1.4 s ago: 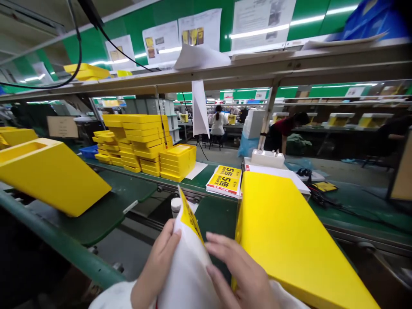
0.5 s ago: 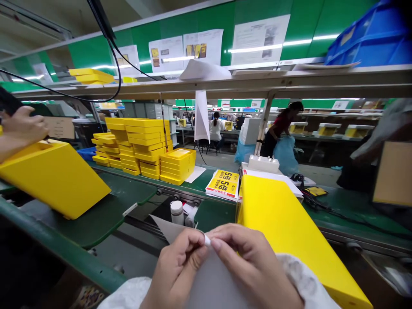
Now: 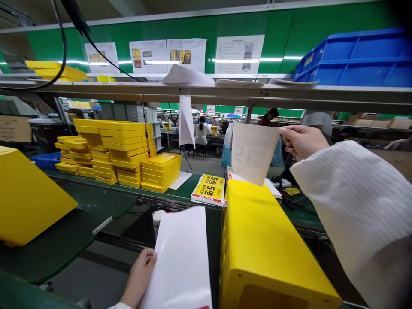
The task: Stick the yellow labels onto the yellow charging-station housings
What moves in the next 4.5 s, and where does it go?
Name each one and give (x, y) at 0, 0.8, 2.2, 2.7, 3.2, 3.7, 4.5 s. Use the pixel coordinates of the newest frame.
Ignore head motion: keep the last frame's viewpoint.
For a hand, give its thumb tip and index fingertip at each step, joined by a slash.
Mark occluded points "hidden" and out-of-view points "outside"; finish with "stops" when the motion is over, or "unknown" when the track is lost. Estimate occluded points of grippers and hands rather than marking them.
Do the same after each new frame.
yellow printed label: (252, 153) (271, 208) (277, 205) (261, 198) (262, 203) (261, 201) (261, 199)
white backing sheet with red strip: (180, 262) (204, 259) stops
left hand: (158, 250)/(158, 256) (241, 194)/(232, 193) unknown
right hand: (277, 128)/(275, 132) (319, 258)/(305, 239) (289, 197)/(289, 202) (283, 212)/(295, 222) (285, 218)/(297, 229) stops

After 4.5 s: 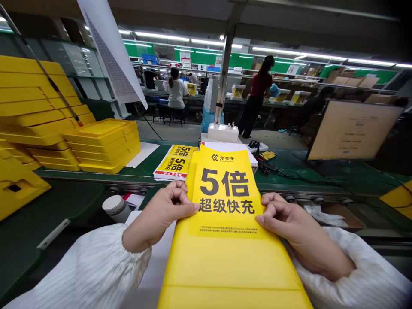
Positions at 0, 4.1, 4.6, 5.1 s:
yellow printed label: (225, 189) hidden (214, 243) (214, 243)
thin black cable: hidden (294, 175) (333, 201) (350, 228)
right hand: (255, 215)/(271, 226) (302, 183)/(292, 178) unknown

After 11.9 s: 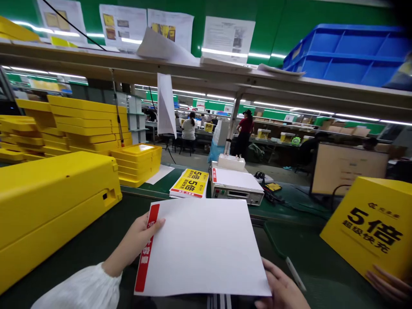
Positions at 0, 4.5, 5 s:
white backing sheet with red strip: (201, 247) (234, 174) (234, 174)
left hand: (168, 218)/(167, 214) (180, 194)/(175, 186) (175, 182)/(174, 182)

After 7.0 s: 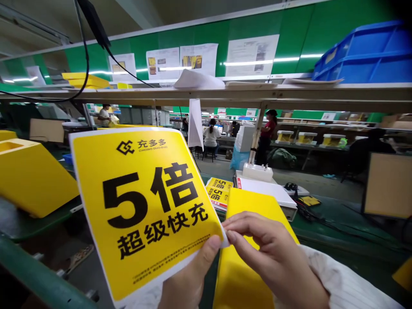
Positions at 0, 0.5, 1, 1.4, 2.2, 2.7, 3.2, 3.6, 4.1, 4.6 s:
label sheet with red strip: (147, 215) (169, 235) (205, 268) stops
yellow printed label: (147, 206) (265, 193) (396, 178) (260, 182) (271, 202) (265, 217) stops
left hand: (213, 235)/(199, 216) (157, 220)/(153, 206) (205, 218)/(205, 207) (252, 195)/(254, 191) (244, 219)/(233, 225) (244, 228)/(233, 232) stops

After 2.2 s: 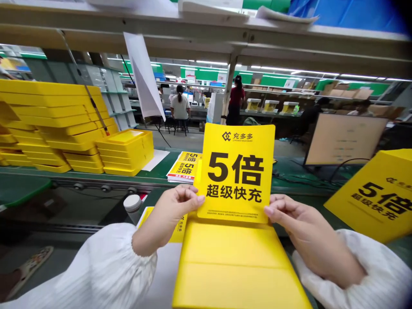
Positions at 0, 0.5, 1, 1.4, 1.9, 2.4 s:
yellow printed label: (235, 173) (228, 190) stops
left hand: (205, 197)/(193, 206) (207, 207)/(194, 214) stops
right hand: (265, 206)/(269, 216) (255, 212)/(269, 223) stops

